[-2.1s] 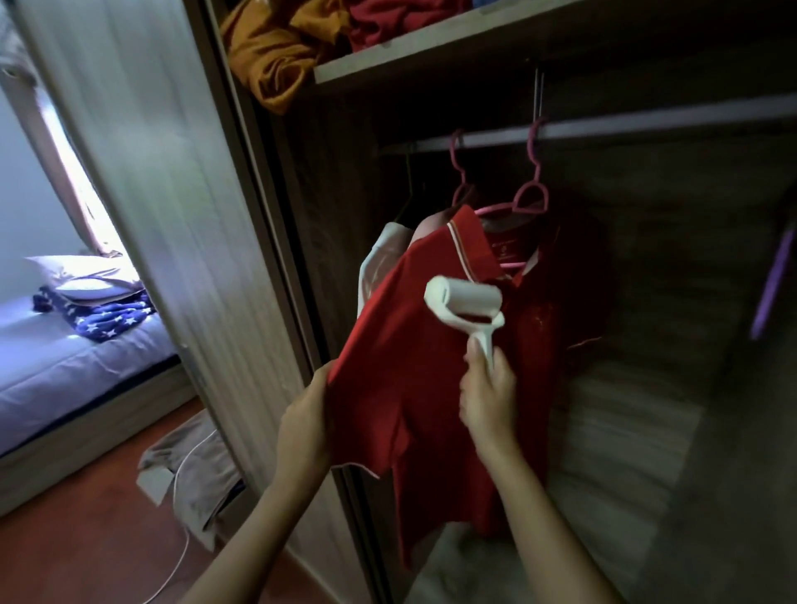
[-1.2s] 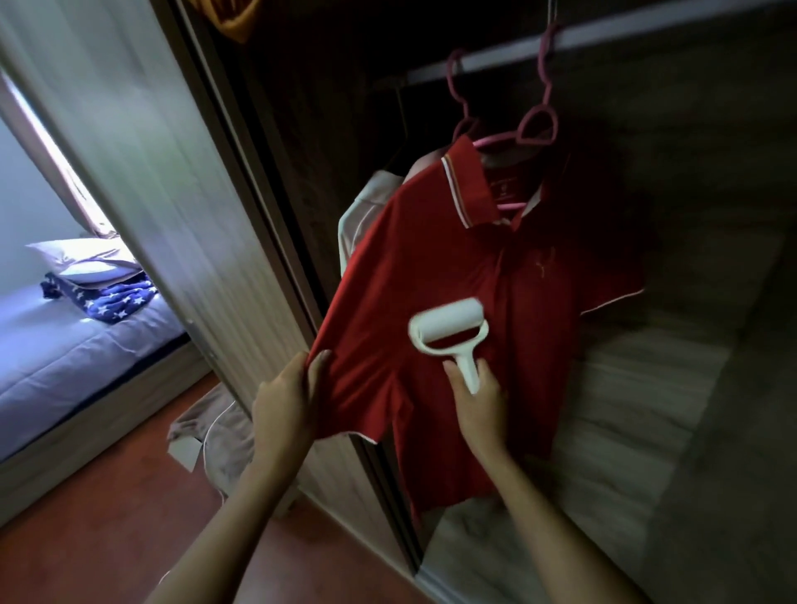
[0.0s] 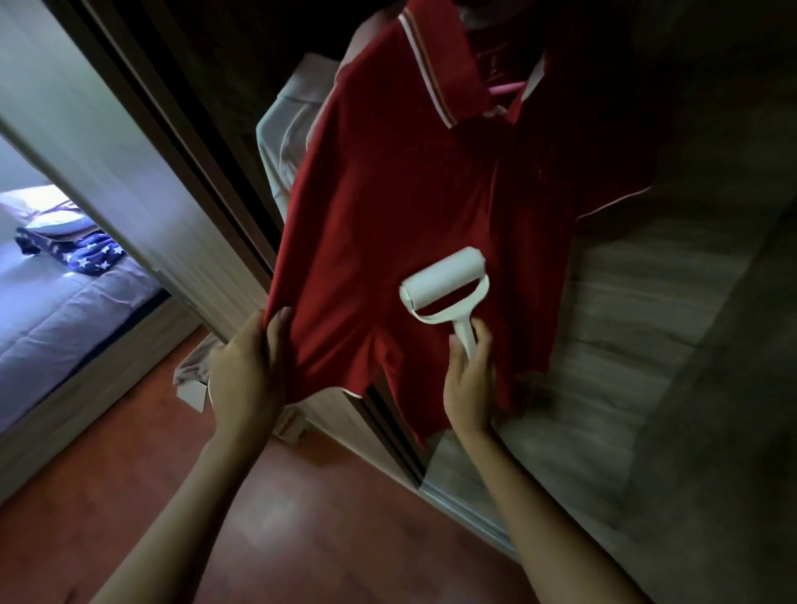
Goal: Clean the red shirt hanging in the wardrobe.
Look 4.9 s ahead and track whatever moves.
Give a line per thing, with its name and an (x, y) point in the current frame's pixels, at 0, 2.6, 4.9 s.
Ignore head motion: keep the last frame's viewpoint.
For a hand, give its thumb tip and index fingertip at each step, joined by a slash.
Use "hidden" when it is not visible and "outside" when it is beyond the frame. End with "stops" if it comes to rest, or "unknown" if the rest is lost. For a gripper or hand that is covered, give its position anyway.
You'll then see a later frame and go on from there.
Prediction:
white lint roller: (448, 291) (563, 149) (476, 400)
right hand: (455, 337)/(468, 321) (563, 198)/(568, 188) (496, 421)/(501, 404)

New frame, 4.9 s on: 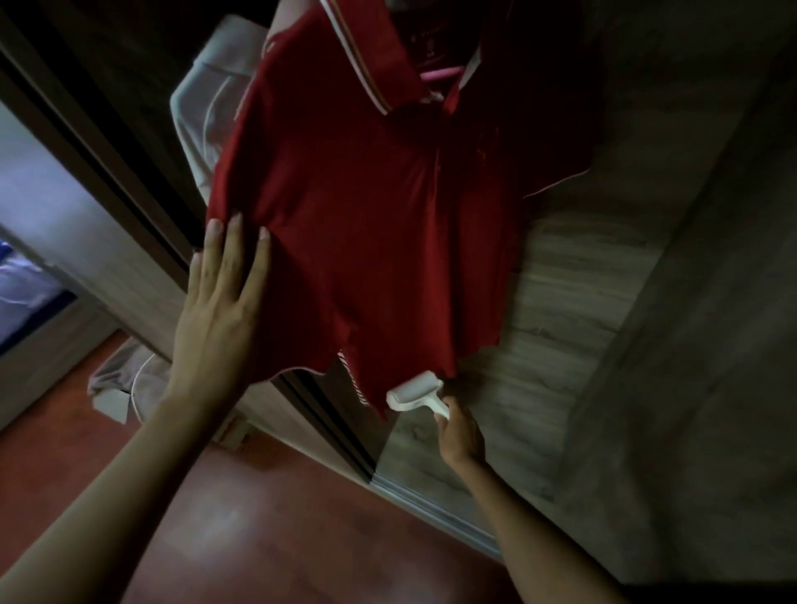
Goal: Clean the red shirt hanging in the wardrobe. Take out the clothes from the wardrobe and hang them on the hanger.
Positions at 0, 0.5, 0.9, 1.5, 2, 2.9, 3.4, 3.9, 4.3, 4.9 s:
white lint roller: (417, 395) (462, 338) (521, 312) outside hidden hidden hidden hidden hidden hidden
red polo shirt with white trim: hidden (413, 225) (426, 219) (430, 58) stops
right hand: (438, 413)/(442, 397) (485, 370)/(490, 363) (538, 356)/(544, 367) outside unknown

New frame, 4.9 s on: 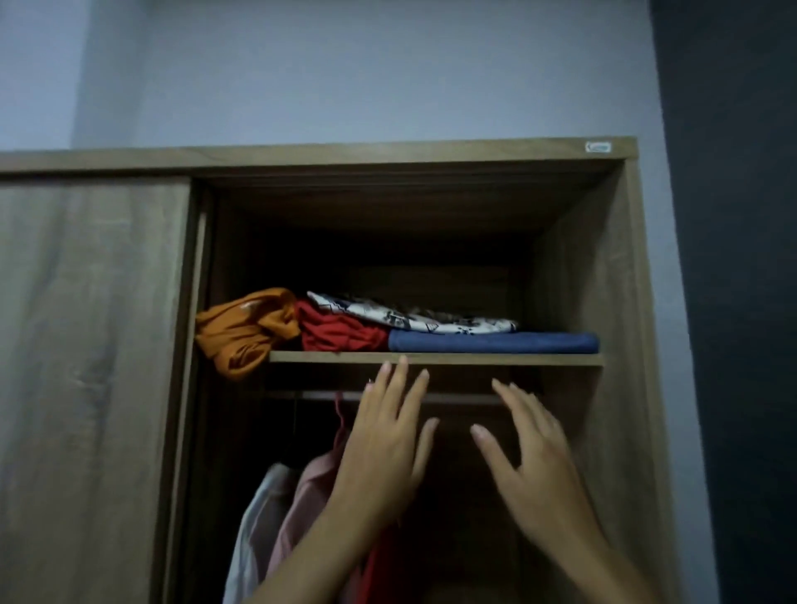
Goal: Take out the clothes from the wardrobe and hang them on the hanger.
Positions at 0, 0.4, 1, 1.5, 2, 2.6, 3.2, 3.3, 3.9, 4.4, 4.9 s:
folded black-and-white patterned cloth: (417, 318) (416, 319) (415, 300) (458, 308) (468, 322) (465, 324) (480, 322) stops
orange t-shirt: (245, 330) (245, 330) (245, 330) (245, 330) (245, 330) (245, 330) (245, 330) (245, 330) (266, 336) (254, 303) (282, 390)
left hand: (433, 420)/(424, 370) (386, 321)/(397, 285) (381, 300)/(387, 285) (411, 312)/(420, 301) (456, 285)/(448, 307) (429, 322)/(425, 332) (380, 303)/(369, 268) (337, 310)/(319, 263) (280, 327)/(268, 302) (253, 275)/(236, 254) (275, 320)/(262, 354)
right hand: (478, 423)/(493, 373) (446, 327)/(443, 296) (448, 311)/(437, 285) (513, 311)/(508, 303) (478, 296)/(478, 312) (489, 315)/(499, 325) (435, 298)/(452, 294) (379, 283)/(394, 263) (312, 324)/(324, 323) (300, 292)/(303, 275) (295, 394)/(305, 357)

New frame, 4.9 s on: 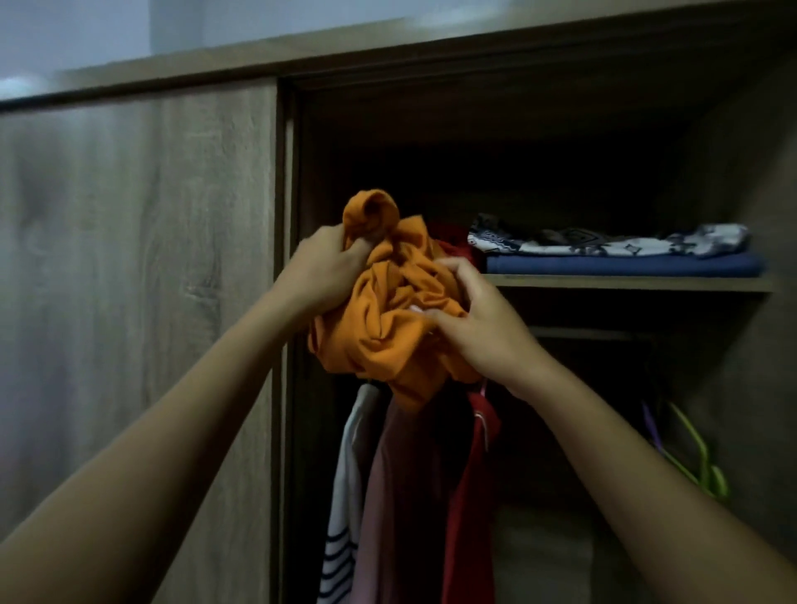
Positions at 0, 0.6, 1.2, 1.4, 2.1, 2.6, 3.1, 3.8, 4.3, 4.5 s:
orange t-shirt: (389, 305) (486, 517) outside (454, 573) outside outside outside outside outside outside
left hand: (383, 227)/(371, 265) (374, 307)/(391, 342) (341, 445)/(352, 445) (301, 448)/(340, 408) (369, 413)/(370, 440) outside (483, 537)/(496, 551) outside/(449, 602) (468, 517)/(478, 515) (408, 540)/(418, 546)
right hand: (410, 306)/(416, 268) (576, 467)/(562, 480) (593, 437)/(585, 441) (623, 420)/(617, 436) (585, 447)/(570, 476) (523, 487)/(509, 489) (557, 494)/(553, 511) (497, 529)/(494, 534) (492, 525)/(495, 551) (540, 490)/(527, 507)

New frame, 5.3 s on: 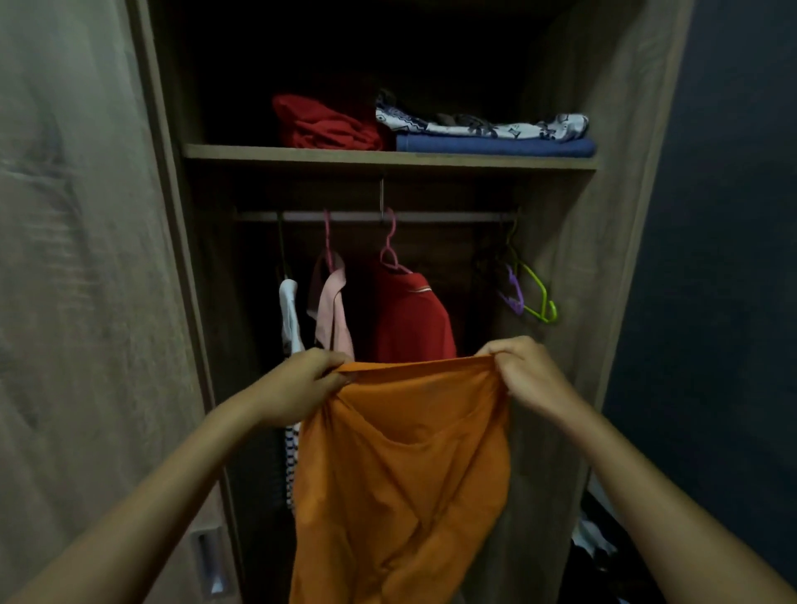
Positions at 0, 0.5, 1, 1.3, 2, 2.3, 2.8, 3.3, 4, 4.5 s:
orange t-shirt: (398, 473) (417, 361) (422, 306) (425, 302) (379, 395) (347, 465) (330, 531) (328, 551) (400, 539) (386, 542)
purple plastic hanger: (513, 288) (515, 276) (462, 275) (479, 285) (455, 262) (479, 265) (374, 382) (400, 392) (415, 400) (435, 383)
left hand: (353, 371)/(355, 389) (419, 291)/(431, 296) (410, 275)/(423, 276) (416, 262)/(420, 272) (371, 292)/(372, 311) (359, 335)/(346, 365) (308, 343)/(314, 375) (257, 359)/(265, 349) (359, 355)/(355, 361) (334, 409)/(335, 402)
right hand: (502, 361)/(472, 372) (505, 277)/(509, 268) (482, 243)/(481, 253) (472, 240)/(472, 231) (483, 250)/(477, 276) (487, 271)/(476, 291) (439, 363)/(428, 394) (449, 362)/(460, 370) (409, 369)/(428, 388) (435, 346)/(447, 371)

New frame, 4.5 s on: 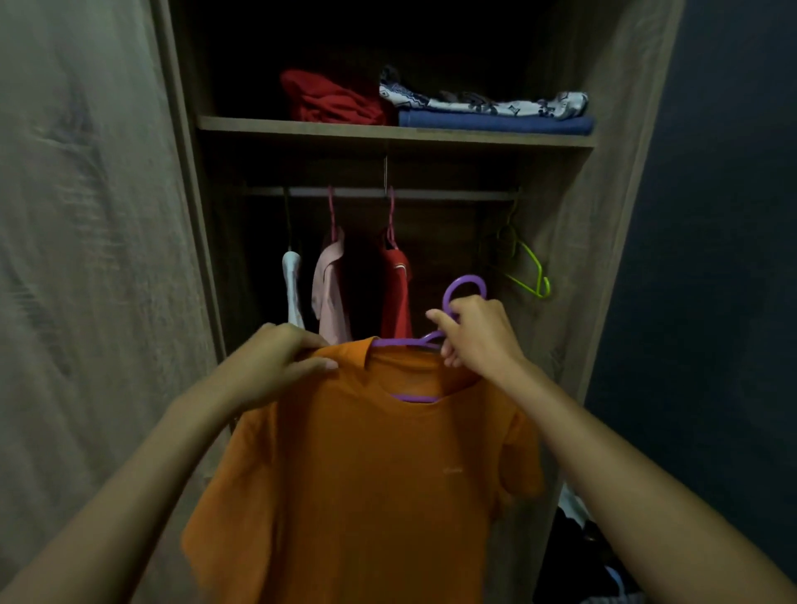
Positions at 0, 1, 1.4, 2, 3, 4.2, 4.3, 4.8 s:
orange t-shirt: (380, 473) (470, 388) (462, 316) (447, 302) (443, 327) stops
purple plastic hanger: (430, 345) (469, 277) (455, 221) (449, 209) hidden hidden (434, 207) (434, 207)
red garment with yellow loop: (335, 101) (335, 101) (335, 101) (335, 101) (323, 97) (288, 311) (309, 348) (294, 436)
left hand: (336, 361)/(337, 357) (417, 306)/(420, 279) (415, 264)/(411, 225) (417, 261)/(409, 226) (309, 49)/(295, 13) (308, 235)/(307, 222) (277, 251)/(301, 261) (307, 354)/(315, 350)
right hand: (431, 311)/(441, 334) (460, 328)/(447, 324) (452, 251)/(444, 255) (444, 242)/(440, 247) (343, 77)/(335, 61) (314, 266)/(313, 227) (328, 290)/(324, 261) (298, 407)/(305, 391)

